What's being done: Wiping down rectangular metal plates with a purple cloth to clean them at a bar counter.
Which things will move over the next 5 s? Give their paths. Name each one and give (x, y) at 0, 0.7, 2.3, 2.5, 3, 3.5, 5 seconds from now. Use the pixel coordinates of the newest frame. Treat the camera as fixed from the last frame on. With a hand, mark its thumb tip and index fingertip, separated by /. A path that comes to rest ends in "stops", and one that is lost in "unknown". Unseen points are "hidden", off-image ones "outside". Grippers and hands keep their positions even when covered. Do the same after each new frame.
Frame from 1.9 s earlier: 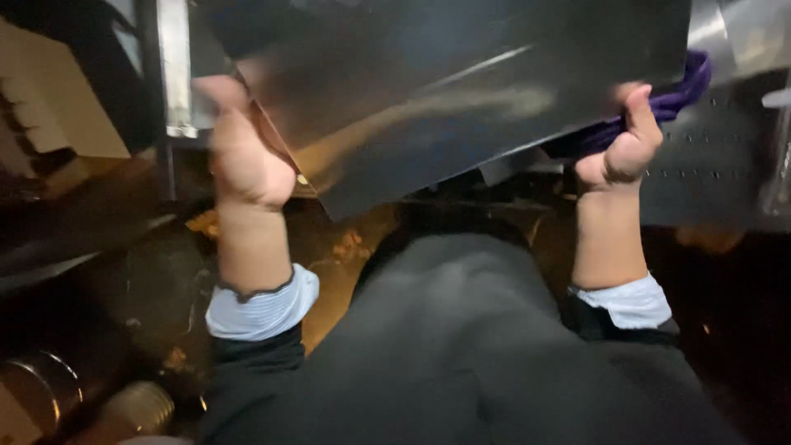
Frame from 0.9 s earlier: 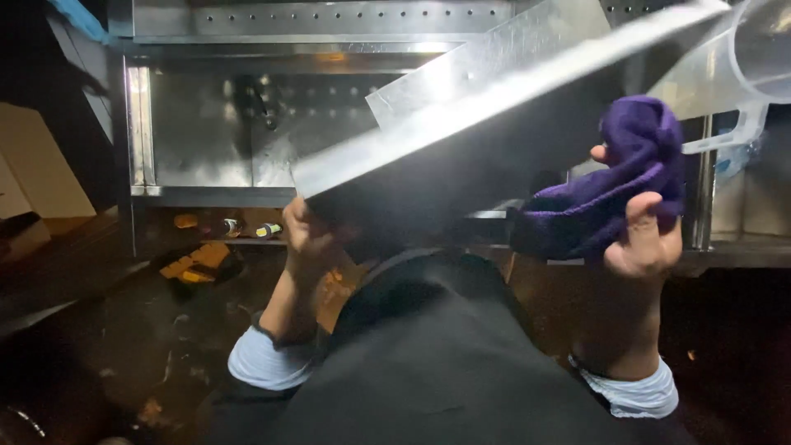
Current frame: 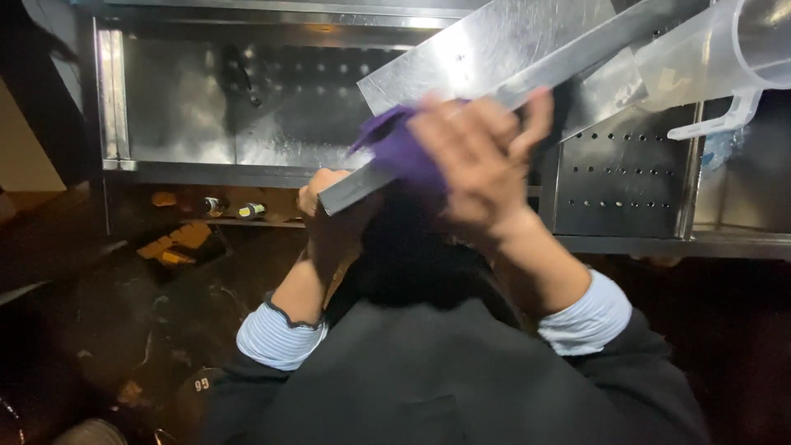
rectangular metal plate with rim: (525, 105) (490, 118) (503, 185) (473, 157) (473, 141) (468, 138) (463, 139)
purple cloth: (408, 148) (536, 40) (715, 101) (632, 196) (571, 219) (585, 232) (501, 101)
left hand: (385, 191)/(345, 213) (382, 179)/(349, 182) (364, 303)/(362, 304) (373, 296)/(363, 293) (390, 239)/(359, 212) (386, 225)/(360, 201) (351, 161)/(338, 145)
right hand: (441, 151)/(420, 119) (517, 76)/(525, 4) (732, 132)/(676, 125) (688, 147)/(657, 115) (587, 182)/(587, 175) (587, 217)/(594, 214) (482, 106)/(481, 69)

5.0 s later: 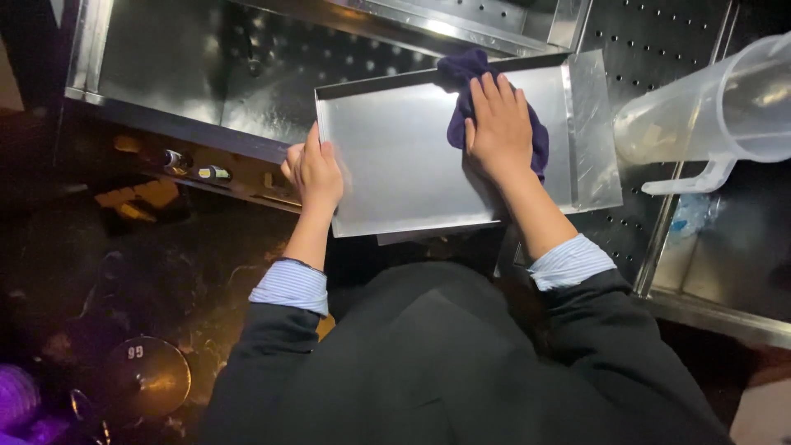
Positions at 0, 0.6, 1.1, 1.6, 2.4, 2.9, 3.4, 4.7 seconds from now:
purple cloth: (488, 117) (371, 151) (525, 108) (388, 145) (545, 108) (377, 139) (398, 169) (422, 145)
right hand: (468, 119)/(475, 81) (346, 172)/(325, 149) (503, 114)/(530, 84) (378, 174)/(364, 124) (535, 137)/(555, 94) (370, 170)/(360, 122) (418, 196)/(395, 163) (428, 184)/(422, 133)

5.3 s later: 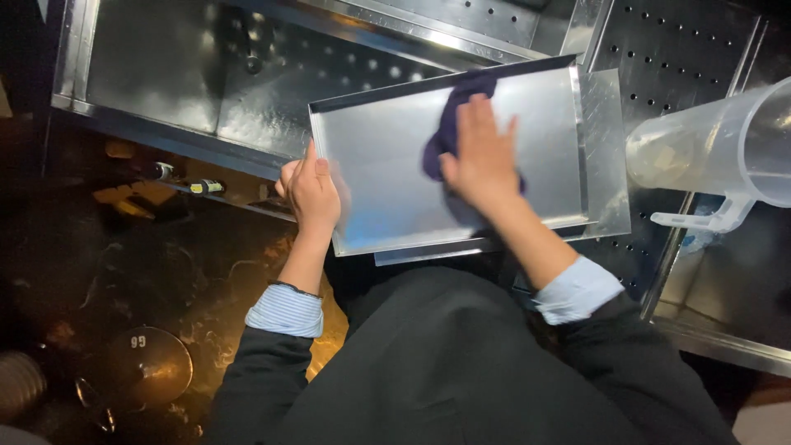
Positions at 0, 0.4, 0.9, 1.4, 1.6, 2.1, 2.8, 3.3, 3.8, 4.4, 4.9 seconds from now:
purple cloth: (470, 138) (357, 175) (536, 147) (435, 163) (368, 171) (520, 149) (362, 181) (517, 169) (469, 175) (370, 175) (487, 144)
left hand: (321, 162)/(314, 144) (325, 160)/(313, 143) (330, 160)/(313, 142) (327, 160)/(311, 141) (324, 161)/(311, 141) (322, 160)/(311, 142) (324, 160)/(311, 142) (325, 159)/(311, 143) (327, 164)/(310, 142) (336, 175)/(310, 139) (331, 166)/(312, 142)
right hand: (446, 156)/(463, 107) (355, 219)/(337, 166) (507, 160)/(549, 114) (391, 172)/(401, 122) (330, 194)/(321, 141) (485, 137)/(519, 93) (342, 245)/(330, 178) (489, 228)/(479, 153) (448, 236)/(428, 164) (338, 212)/(323, 141) (440, 172)/(466, 92)

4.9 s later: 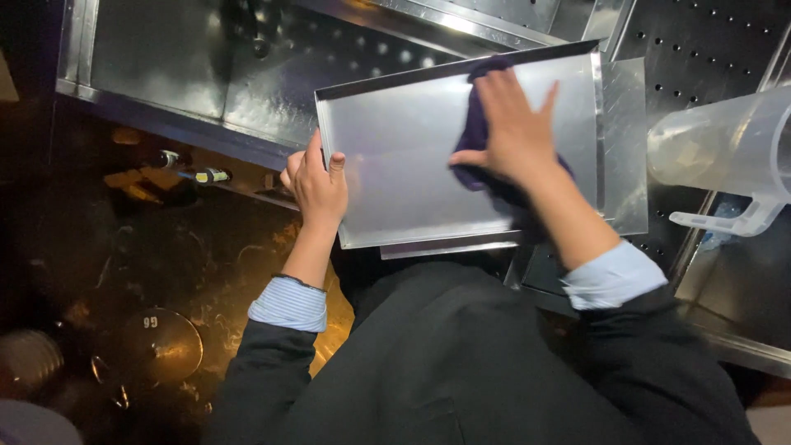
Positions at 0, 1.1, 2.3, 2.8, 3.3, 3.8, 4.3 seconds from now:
purple cloth: (501, 136) (389, 163) (505, 164) (381, 171) (442, 146) (558, 112) (402, 152)
right hand: (450, 164)/(480, 80) (354, 208)/(342, 128) (455, 219)/(459, 139) (349, 222)/(328, 141) (397, 179)/(409, 94) (506, 116)/(580, 58) (361, 188)/(362, 113)

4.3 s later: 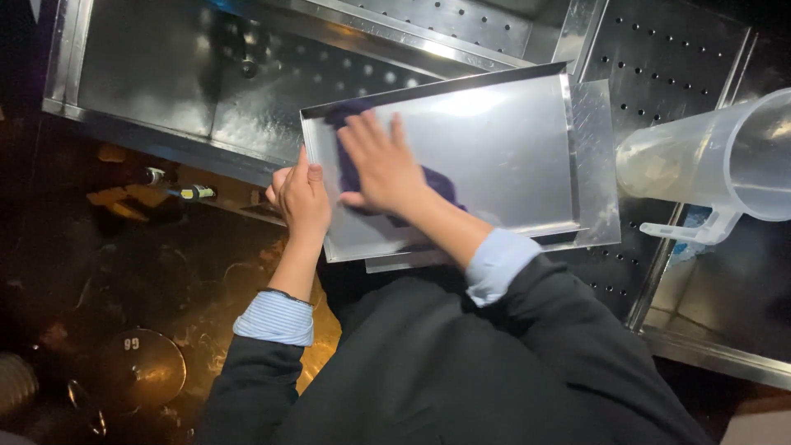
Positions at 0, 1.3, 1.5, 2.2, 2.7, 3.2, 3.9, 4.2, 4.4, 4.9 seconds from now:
purple cloth: (386, 167) (494, 137) (454, 139) (378, 201) (457, 215) (530, 200) (394, 151) (431, 142) (506, 143) (568, 147)
right hand: (347, 202)/(347, 130) (454, 125)/(495, 84) (408, 139)/(444, 92) (346, 243)/(326, 198) (413, 255)/(418, 237) (471, 242)/(467, 227) (335, 178)/(319, 149) (366, 158)/(359, 122) (435, 137)/(435, 105) (533, 112)/(543, 93)

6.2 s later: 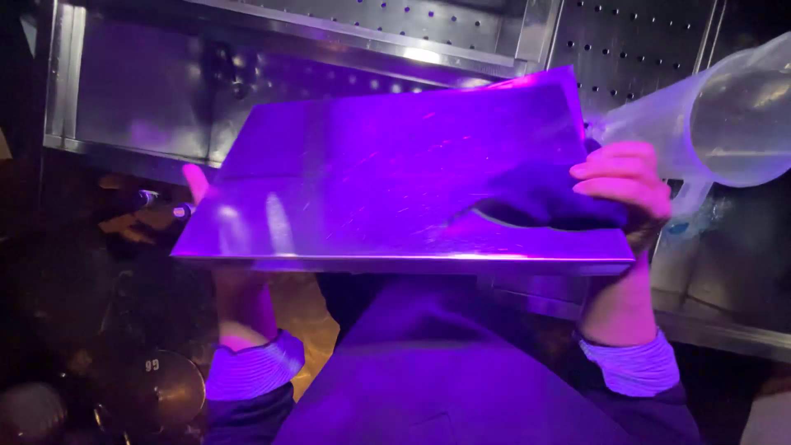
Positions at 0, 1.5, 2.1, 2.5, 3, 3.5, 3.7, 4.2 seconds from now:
rectangular metal plate with rim: (408, 179) (433, 162) (427, 155) (419, 151) (425, 144) (435, 141) stops
purple cloth: (550, 198) (342, 169) (394, 133) (531, 118) (400, 126) (510, 140) (547, 130) (495, 132)
left hand: (184, 181)/(232, 184) (329, 230)/(319, 188) (316, 222)/(316, 181) (313, 218)/(309, 172) (306, 214)/(304, 176) (315, 178)/(299, 174) (313, 176)/(300, 174) (309, 172)/(300, 170)
right hand: (587, 202)/(576, 188) (320, 189)/(308, 152) (372, 98)/(369, 71) (538, 87)/(549, 55) (392, 161)/(382, 134) (496, 131)/(499, 101) (538, 118)/(550, 89) (472, 132)/(481, 100)

